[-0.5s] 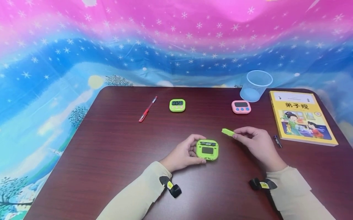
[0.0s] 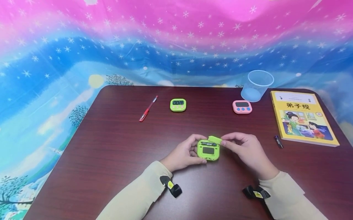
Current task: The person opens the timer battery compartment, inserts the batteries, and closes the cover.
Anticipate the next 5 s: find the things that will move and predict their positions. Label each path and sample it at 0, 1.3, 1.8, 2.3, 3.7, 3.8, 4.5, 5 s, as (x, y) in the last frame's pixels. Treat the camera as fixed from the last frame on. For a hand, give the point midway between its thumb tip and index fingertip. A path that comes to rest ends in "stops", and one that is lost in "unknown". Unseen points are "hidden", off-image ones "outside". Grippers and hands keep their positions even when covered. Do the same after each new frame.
green digital timer: (208, 150) (205, 145) (205, 144) (205, 143) (206, 144) (206, 144) (206, 142) (207, 139)
green battery cover: (215, 140) (205, 138) (205, 136) (205, 136) hidden hidden hidden hidden
left hand: (209, 151) (208, 140) (205, 139) (205, 138) (205, 142) (205, 142) (205, 143) (204, 139)
right hand: (223, 141) (210, 138) (209, 136) (210, 136) (211, 145) (211, 145) (211, 143) (212, 140)

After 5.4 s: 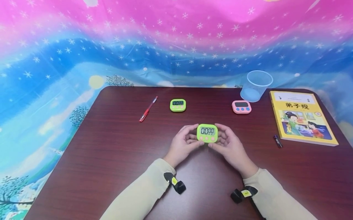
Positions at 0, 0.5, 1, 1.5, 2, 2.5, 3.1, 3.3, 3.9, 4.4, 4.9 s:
green digital timer: (207, 133) (208, 121) (207, 111) (207, 104) stops
pink digital timer: (242, 107) (242, 107) (242, 107) (242, 107) (242, 107) (242, 107) (242, 107) (242, 107) (241, 106) (240, 107) (232, 111)
left hand: (204, 134) (204, 122) (204, 112) (203, 106) (203, 106) (203, 106) (205, 106) (212, 106) (236, 107) (239, 107) (231, 110)
right hand: (214, 135) (214, 122) (214, 111) (214, 107) (214, 106) (215, 106) (215, 109) (221, 107) (249, 103) (252, 104) (243, 112)

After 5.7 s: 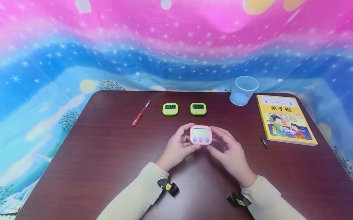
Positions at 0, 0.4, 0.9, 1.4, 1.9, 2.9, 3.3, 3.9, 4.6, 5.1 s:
pink digital timer: (201, 135) (202, 142) (202, 147) (203, 153) (202, 150) (202, 151) (206, 164) (210, 149) (202, 146) (203, 152)
pink battery cover: hidden hidden hidden hidden hidden (202, 159) (203, 172) (202, 149) (199, 137) (202, 144)
left hand: (200, 135) (199, 143) (201, 150) (206, 156) (202, 152) (202, 154) (206, 164) (202, 152) (201, 148) (203, 153)
right hand: (211, 138) (209, 144) (209, 148) (204, 154) (204, 153) (206, 150) (209, 152) (213, 143) (210, 149) (207, 147)

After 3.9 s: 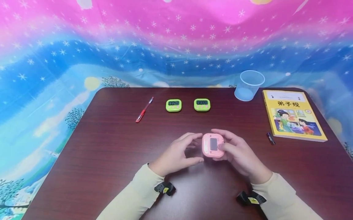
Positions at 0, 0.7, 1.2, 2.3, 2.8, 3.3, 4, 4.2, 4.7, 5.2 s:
pink digital timer: (213, 145) (205, 143) (206, 149) (203, 151) (204, 152) (203, 154) (201, 154) (202, 155) (206, 155) (205, 162)
pink battery cover: (206, 145) (202, 134) (206, 141) (203, 143) (204, 144) (203, 145) (202, 144) (203, 145) (211, 141) (220, 138)
left hand: (205, 148) (204, 144) (206, 150) (206, 144) (206, 147) (205, 147) (204, 146) (206, 148) (206, 154) (205, 160)
right hand: (216, 139) (214, 145) (211, 144) (206, 145) (206, 145) (206, 147) (208, 145) (208, 148) (216, 144) (226, 140)

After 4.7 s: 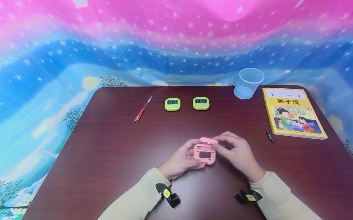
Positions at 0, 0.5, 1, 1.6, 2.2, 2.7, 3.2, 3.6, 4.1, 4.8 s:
pink battery cover: (209, 141) (219, 138) (221, 141) stops
black AAA battery: (270, 136) (270, 136) (270, 136) (270, 136) (267, 135) (265, 134) (261, 127) (233, 133) (213, 146) (205, 148)
right hand: (215, 143) (225, 139) (227, 142) (231, 139) (264, 133) (266, 135) (258, 127) (239, 136) (221, 148) (215, 148)

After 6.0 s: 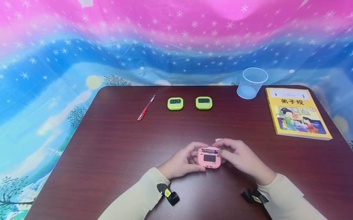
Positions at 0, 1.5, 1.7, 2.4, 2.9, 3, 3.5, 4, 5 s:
pink digital timer: (209, 158) (208, 155) (209, 155) (208, 154) (209, 155) (208, 155) (209, 157) (208, 151) (204, 147)
pink battery cover: (219, 140) (223, 140) (222, 141) (221, 139) (215, 141) (213, 141) (208, 149) (207, 144) (204, 140)
left hand: (209, 159) (208, 156) (208, 156) (208, 155) (208, 155) (208, 155) (208, 158) (207, 153) (205, 138)
right hand: (217, 150) (229, 140) (228, 142) (228, 142) (222, 141) (222, 142) (216, 149) (214, 142) (209, 140)

